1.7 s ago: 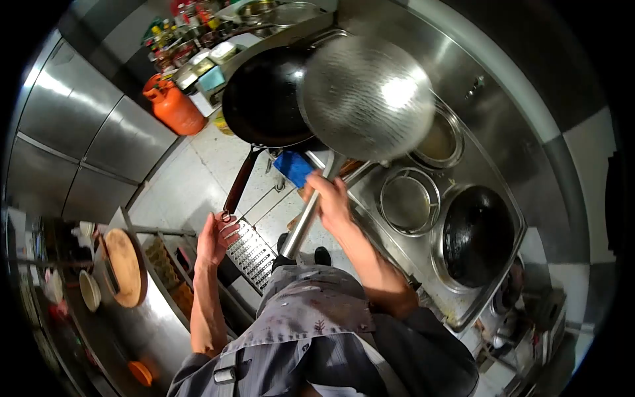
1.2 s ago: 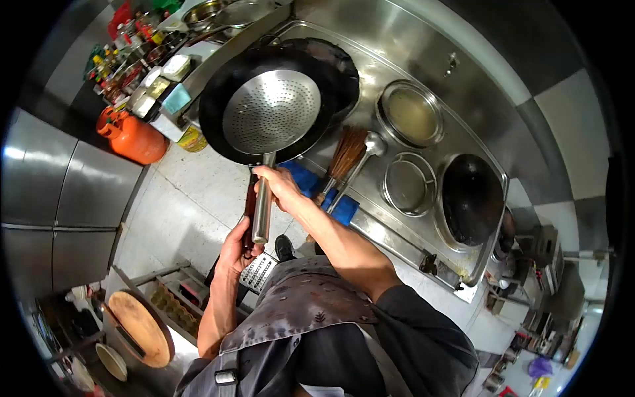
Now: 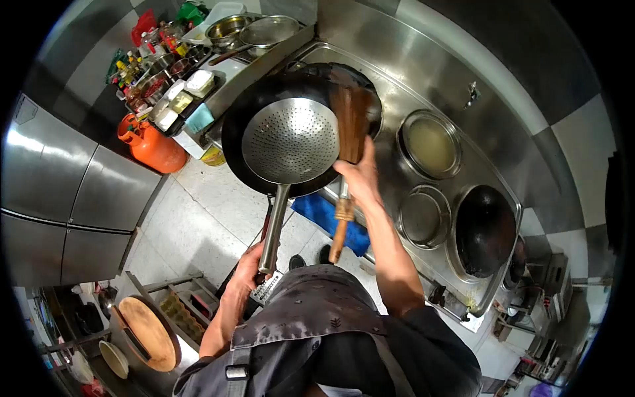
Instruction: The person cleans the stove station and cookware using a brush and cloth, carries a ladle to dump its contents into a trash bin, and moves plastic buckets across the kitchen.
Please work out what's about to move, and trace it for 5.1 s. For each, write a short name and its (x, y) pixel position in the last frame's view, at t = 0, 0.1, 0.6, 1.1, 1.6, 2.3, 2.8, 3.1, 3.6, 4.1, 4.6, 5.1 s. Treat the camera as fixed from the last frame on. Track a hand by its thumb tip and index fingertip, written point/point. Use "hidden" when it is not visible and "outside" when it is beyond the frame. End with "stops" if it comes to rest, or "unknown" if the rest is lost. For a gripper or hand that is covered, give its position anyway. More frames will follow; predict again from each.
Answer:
large perforated steel skimmer: (291, 141) (282, 141) (295, 144) (303, 143) (288, 143) (290, 142) (288, 145) (294, 126) (326, 94) stops
black wok with long handle: (285, 136) (286, 136) (290, 137) (295, 135) (286, 137) (289, 135) (289, 135) (296, 119) (331, 95) stops
bamboo wok brush: (347, 149) (314, 139) (282, 149) (290, 154) (285, 152) (288, 158) (282, 158) (284, 144) (316, 104) stops
steel ladle with wooden handle: (344, 198) (320, 180) (300, 157) (311, 158) (307, 158) (304, 159) (297, 157) (297, 140) (327, 105) stops
steel ring stand: (425, 216) (425, 216) (425, 216) (423, 218) (361, 132) (310, 129) (306, 132) (312, 119) (346, 87) stops
left hand: (265, 241)/(278, 246) (264, 242)/(276, 246) (263, 240)/(275, 246) (267, 241)/(278, 246) (267, 239)/(274, 240) (286, 225)/(280, 218) (277, 227)/(271, 218) (263, 200)/(260, 187) (280, 140)/(278, 139) (261, 128)/(265, 133) (234, 218)/(233, 221) (258, 266)/(256, 269)
right hand: (339, 164)/(368, 137) (306, 152)/(329, 123) (297, 152)/(312, 132) (431, 236)/(431, 239) (390, 157)/(389, 155) (352, 168)/(350, 172) (328, 168)/(326, 169) (330, 156)/(328, 158) (345, 124)/(345, 133) (392, 182)/(388, 186) (424, 167)/(422, 169) (438, 163)/(434, 166)

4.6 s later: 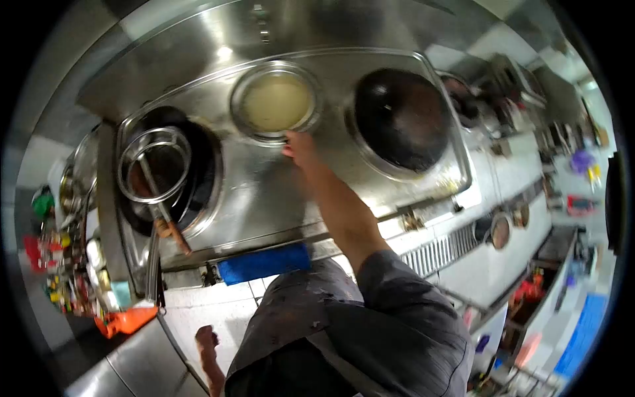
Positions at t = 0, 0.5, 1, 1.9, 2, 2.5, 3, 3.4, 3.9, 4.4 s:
round steel basin: (276, 100) (274, 95) (272, 90) (267, 81) (267, 80) (269, 78) (279, 82) (319, 91) (353, 160) (321, 187)
left hand: (209, 327)/(212, 328) (259, 336)/(261, 337) (256, 329)/(258, 329) (258, 327)/(259, 327) (258, 328)/(260, 328) (258, 325)/(260, 325) (256, 324)/(258, 325) (249, 313)/(251, 313) (243, 312)/(245, 312) (231, 314)/(233, 314)
right hand: (284, 134)/(287, 135) (292, 117)/(293, 121) (290, 103)/(290, 105) (280, 62)/(283, 68) (281, 59)/(282, 65) (282, 51)/(284, 58) (308, 74)/(308, 79) (361, 88)/(363, 94) (392, 158)/(395, 164) (343, 200)/(346, 193)

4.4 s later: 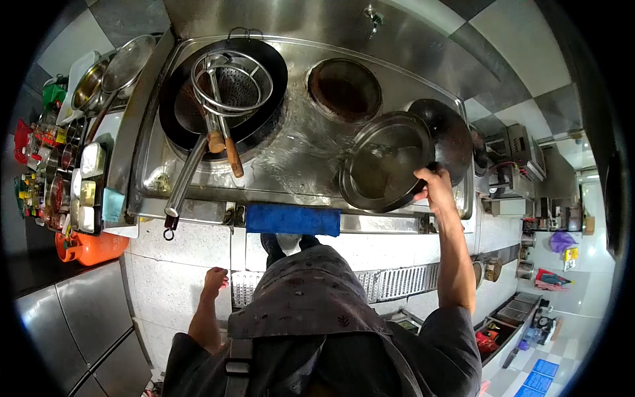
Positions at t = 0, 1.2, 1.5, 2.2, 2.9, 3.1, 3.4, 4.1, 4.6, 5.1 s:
bamboo wok brush: (210, 117) (210, 117) (210, 117) (208, 124) (162, 121) (142, 129) (313, 130) (495, 193) (480, 220) (484, 218)
steel ladle with wooden handle: (220, 113) (220, 113) (220, 113) (220, 113) (219, 112) (210, 136) (211, 125) stops
round steel basin: (387, 162) (395, 96) (362, 81) (347, 86) stops
left hand: (226, 271)/(226, 272) (277, 291)/(277, 292) (267, 286)/(262, 285) (223, 143)/(215, 146) (155, 140)/(163, 147) (160, 178)/(167, 171) (322, 224)/(317, 200) (434, 253)/(427, 244) (387, 262)/(378, 256) (369, 262)/(360, 261)
right hand: (418, 170)/(415, 168) (426, 126)/(430, 117) (401, 91)/(399, 95) (244, 163)/(241, 169) (229, 155)/(232, 162) (224, 187)/(229, 171) (326, 198)/(324, 177) (494, 193)/(502, 187) (482, 220)/(489, 211) (486, 217)/(493, 208)

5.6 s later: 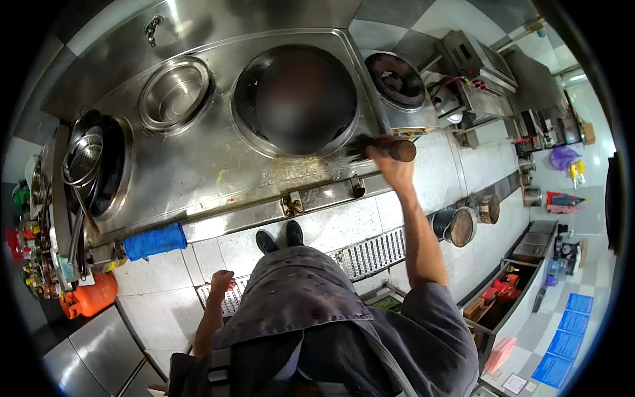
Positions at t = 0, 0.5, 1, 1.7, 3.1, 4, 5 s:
bamboo wok brush: (379, 150) (332, 161) (214, 213) (365, 131) (276, 181) (178, 221) (171, 191)
left hand: (232, 273)/(233, 275) (234, 260)/(236, 262) (229, 282)/(232, 284) (224, 294)/(227, 295) (223, 277)/(226, 277) (228, 298)/(232, 299) (224, 302)/(231, 307)
right hand: (371, 149)/(378, 144) (324, 164)/(331, 151) (214, 218)/(218, 201) (361, 138)/(367, 122) (275, 188)/(278, 171) (184, 232)/(177, 216) (174, 194)/(167, 190)

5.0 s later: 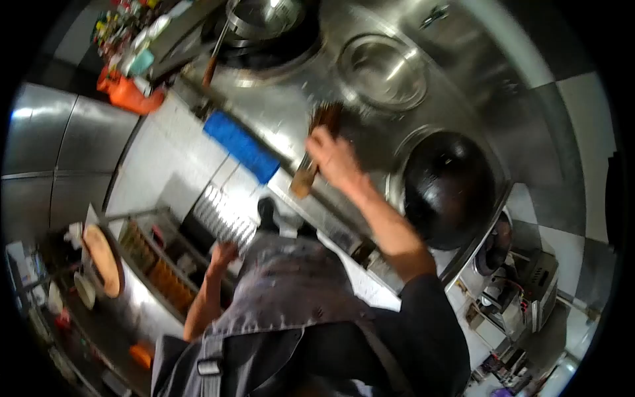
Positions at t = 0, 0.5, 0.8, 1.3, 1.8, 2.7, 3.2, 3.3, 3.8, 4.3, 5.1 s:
bamboo wok brush: (316, 149) (275, 133) (331, 148) (282, 96) (290, 104) (240, 105) (273, 125) (247, 113) (236, 107) (268, 125) (250, 86)
blue cloth: (241, 146) (241, 146) (241, 146) (241, 146) (241, 146) (241, 146) (239, 145) (226, 147) (114, 119) (145, 66) (144, 68)
left hand: (236, 246)/(235, 253) (224, 216)/(225, 221) (208, 197)/(212, 200) (198, 192)/(203, 195) (209, 203)/(211, 207) (208, 208)/(208, 212) (225, 142)/(227, 150) (214, 141)/(215, 147) (99, 116)/(103, 105) (136, 62)/(136, 67) (130, 82)/(129, 89)
right hand: (315, 155)/(314, 143) (278, 134)/(270, 124) (322, 152)/(326, 132) (281, 96)/(281, 81) (286, 111)/(285, 91) (239, 110)/(250, 110) (268, 128)/(280, 123) (247, 118)/(259, 113) (230, 111)/(239, 98) (264, 126)/(275, 117) (248, 95)/(252, 72)

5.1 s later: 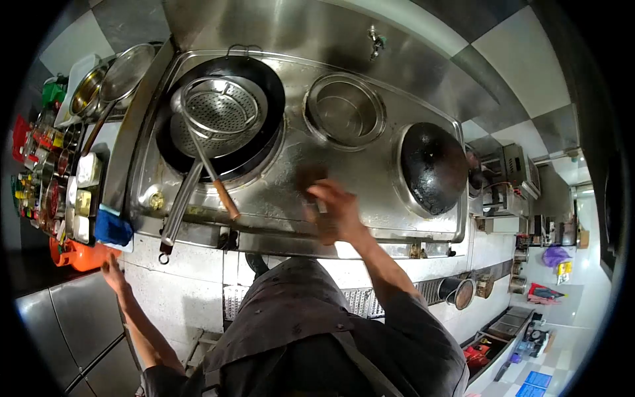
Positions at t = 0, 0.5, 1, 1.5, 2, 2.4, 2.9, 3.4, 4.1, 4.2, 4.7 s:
bamboo wok brush: (317, 201) (402, 123) (404, 179) (392, 209) (354, 227) (274, 235) (261, 236) (298, 160) (163, 219) (164, 211) (157, 204)
steel ladle with wooden handle: (201, 154) (201, 154) (201, 154) (201, 154) (201, 154) (201, 154) (201, 154) (204, 153) (203, 142) stops
left hand: (109, 253)/(112, 259) (228, 311)/(225, 312) (239, 296)/(238, 297) (230, 297)/(230, 298) (219, 299)/(219, 298) (213, 313)/(214, 312) (180, 291)/(185, 288) (168, 247)/(164, 238) (212, 263)/(194, 247) stops
right hand: (317, 210)/(313, 190) (399, 131)/(399, 117) (397, 184)/(401, 170) (379, 215)/(387, 196) (344, 230)/(353, 214) (268, 241)/(266, 221) (257, 245)/(250, 226) (287, 163)/(285, 130) (156, 224)/(166, 212) (156, 217)/(166, 205) (151, 209)/(159, 200)

